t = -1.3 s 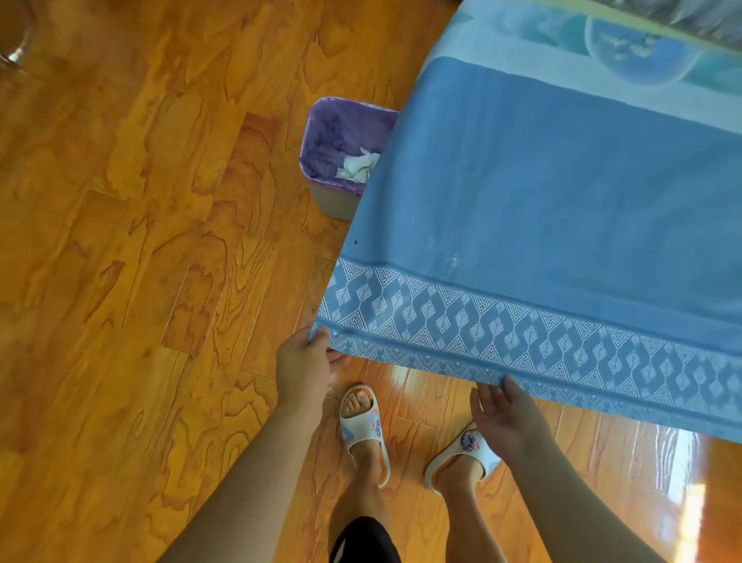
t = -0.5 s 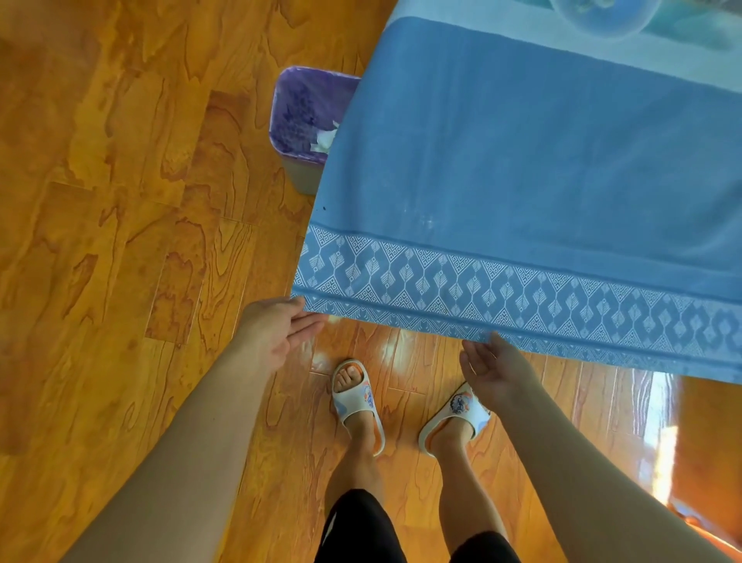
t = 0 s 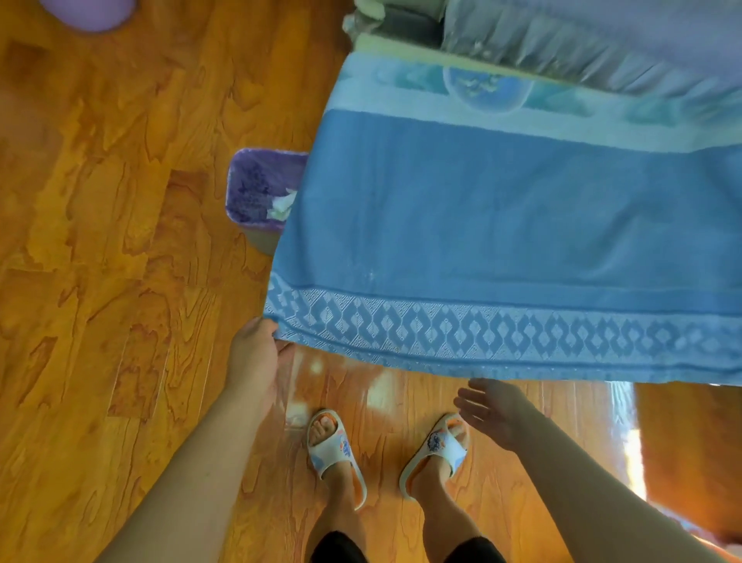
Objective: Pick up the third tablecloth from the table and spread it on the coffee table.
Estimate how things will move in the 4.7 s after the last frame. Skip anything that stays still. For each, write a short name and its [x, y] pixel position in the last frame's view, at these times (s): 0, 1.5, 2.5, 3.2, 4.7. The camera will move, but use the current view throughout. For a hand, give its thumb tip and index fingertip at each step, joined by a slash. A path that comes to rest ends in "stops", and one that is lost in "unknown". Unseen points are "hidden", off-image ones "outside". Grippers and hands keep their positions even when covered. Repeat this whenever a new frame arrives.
blue patterned tablecloth: [539, 226] outside outside outside outside
left hand: [276, 325]/[289, 315] outside outside outside outside
right hand: [469, 384]/[465, 385] outside outside outside outside

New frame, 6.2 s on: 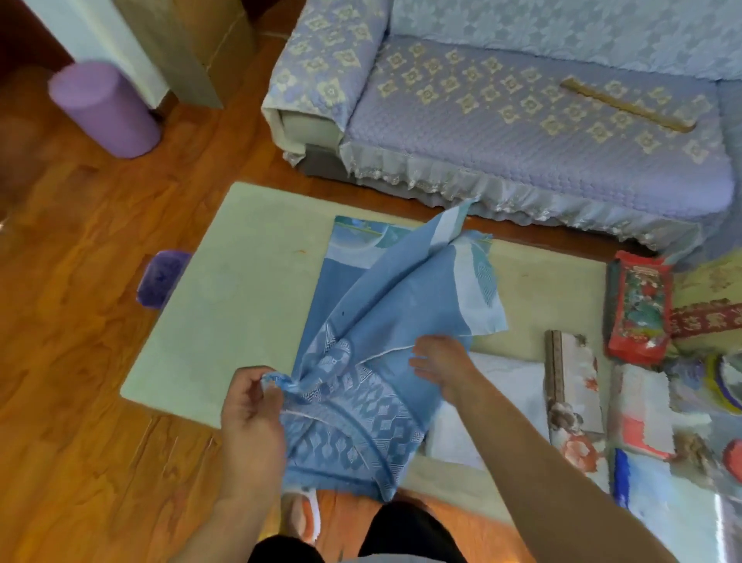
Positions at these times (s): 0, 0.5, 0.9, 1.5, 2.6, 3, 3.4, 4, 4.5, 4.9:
blue patterned tablecloth: [383, 331] [393, 319] [401, 320] [396, 325] [345, 158] outside [233, 190] [275, 363] [268, 369] [259, 385]
left hand: [278, 387]/[284, 382] [334, 477]/[341, 485] [289, 464]/[307, 458] [258, 463]/[259, 454] outside outside outside [117, 434]/[112, 437] [84, 423]/[94, 418] [64, 426]/[65, 414]
right hand: [417, 350]/[414, 346] [510, 273]/[496, 287] [497, 217]/[489, 239] [496, 306]/[495, 313] outside outside [578, 173]/[576, 171] [417, 497]/[427, 497] [437, 506]/[444, 509] [452, 507]/[451, 498]

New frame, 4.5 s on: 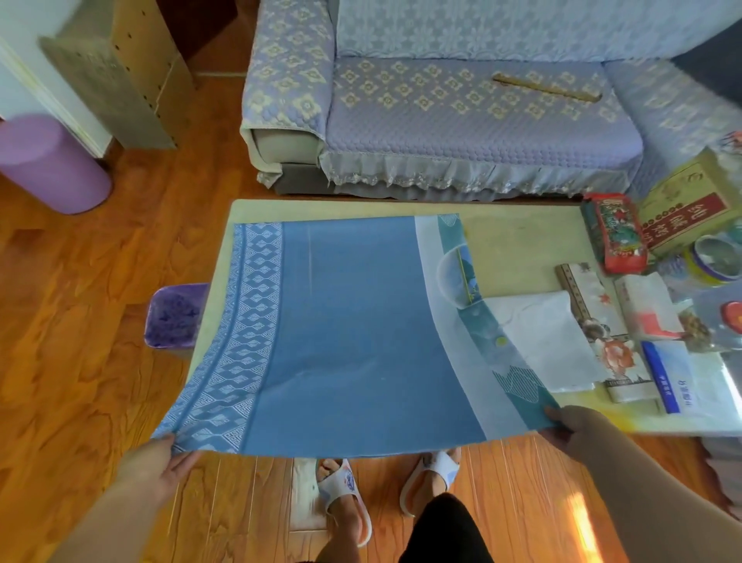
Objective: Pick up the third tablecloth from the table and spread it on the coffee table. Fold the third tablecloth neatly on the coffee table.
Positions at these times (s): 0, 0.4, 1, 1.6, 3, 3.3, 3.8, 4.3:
blue patterned tablecloth: [354, 337] [352, 333] [356, 345] [342, 357] [339, 294] [340, 296] [346, 319] [336, 320]
left hand: [178, 436]/[181, 434] [174, 433]/[163, 427] [197, 456]/[175, 440] [125, 430]/[140, 418] [210, 403]/[217, 401] [223, 406]/[227, 400] [224, 448]/[239, 465] [290, 360]/[286, 347]
right hand: [541, 415]/[545, 417] [561, 404]/[556, 398] [538, 423]/[541, 421] [528, 399]/[524, 402] [472, 388]/[471, 389] [471, 394]/[472, 393] [465, 443]/[473, 452] [383, 354]/[389, 339]

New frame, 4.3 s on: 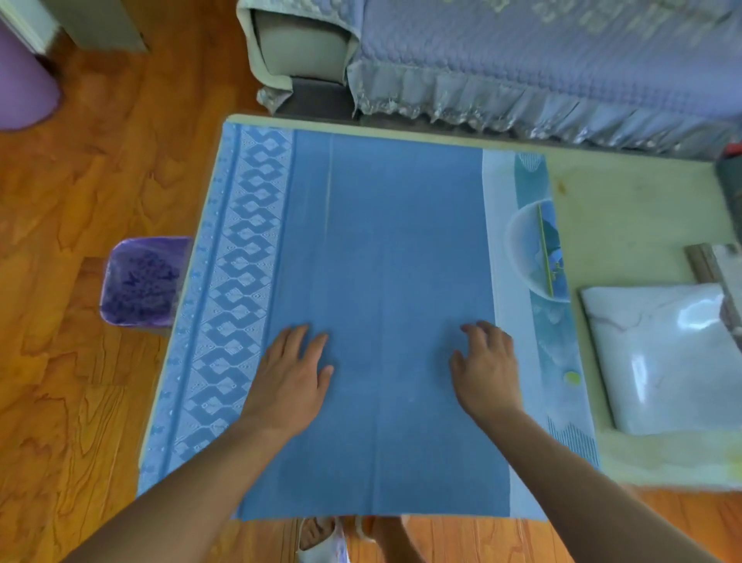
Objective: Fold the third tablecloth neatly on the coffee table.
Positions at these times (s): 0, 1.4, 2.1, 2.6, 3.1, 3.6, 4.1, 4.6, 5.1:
blue patterned tablecloth: [383, 308] [383, 308] [383, 308] [383, 308] [383, 308] [383, 308] [383, 308] [384, 293] [392, 314]
left hand: [325, 363]/[315, 340] [319, 153]/[303, 129] [376, 174]/[361, 150] [376, 170]/[361, 148] [391, 302]/[377, 274] [393, 298]/[378, 269] [274, 488]/[235, 472] [215, 484]/[223, 470] [202, 501]/[201, 488]
right hand: [462, 359]/[469, 336] [381, 150]/[391, 130] [488, 169]/[506, 152] [446, 233]/[460, 209] [515, 250]/[530, 230] [545, 383]/[562, 357] [598, 499]/[629, 511] [584, 473]/[554, 458] [613, 500]/[616, 501]

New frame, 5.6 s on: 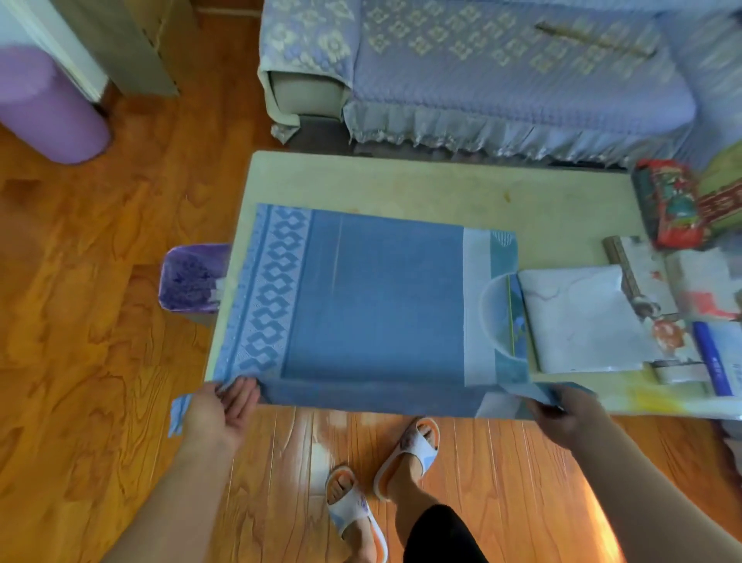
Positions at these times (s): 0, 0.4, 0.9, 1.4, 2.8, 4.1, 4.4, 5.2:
blue patterned tablecloth: [373, 325] [386, 299] [381, 312] [382, 311] [391, 308] [369, 282] stops
left hand: [223, 381]/[236, 380] [286, 211]/[300, 221] [314, 240]/[310, 219] [294, 231]/[288, 228] [332, 242]/[324, 220] [304, 303]/[297, 279] [306, 303]/[300, 279] [394, 325]/[379, 296]
right hand: [529, 384]/[529, 380] [507, 238]/[507, 243] [412, 239]/[416, 225] [423, 245]/[427, 242] [432, 223]/[435, 221] [414, 319]/[426, 302] [478, 328]/[495, 314] [516, 338]/[527, 336]

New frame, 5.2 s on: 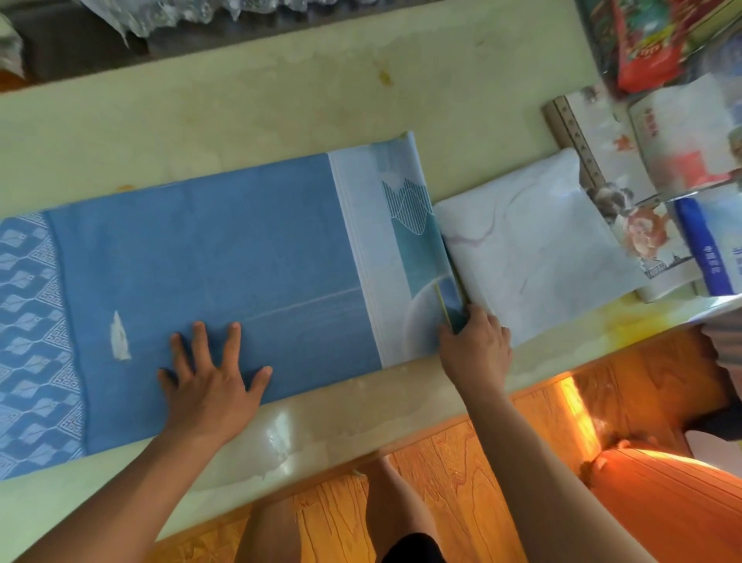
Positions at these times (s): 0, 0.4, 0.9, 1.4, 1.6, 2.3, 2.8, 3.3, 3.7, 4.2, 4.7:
blue patterned tablecloth: [220, 293] [217, 292] [221, 289] [228, 288] [230, 288] [221, 297] [221, 297] [230, 290] [177, 304] [166, 306] [154, 302]
left hand: [266, 367]/[229, 326] [264, 364]/[228, 324] [266, 365]/[228, 325] [266, 365]/[229, 326] [267, 364]/[231, 325] [266, 365]/[230, 343] [265, 359]/[229, 319] [259, 405]/[243, 367] [219, 405]/[224, 364] [31, 420]/[46, 422] outside
right hand: [450, 326]/[466, 310] [451, 323]/[464, 297] [441, 359]/[423, 337] [452, 336]/[459, 315] [455, 337]/[462, 336] [370, 205]/[389, 166] [405, 258]/[412, 237] [439, 311]/[444, 311] [302, 281]/[295, 277] [58, 448]/[59, 410] [130, 422]/[142, 353]

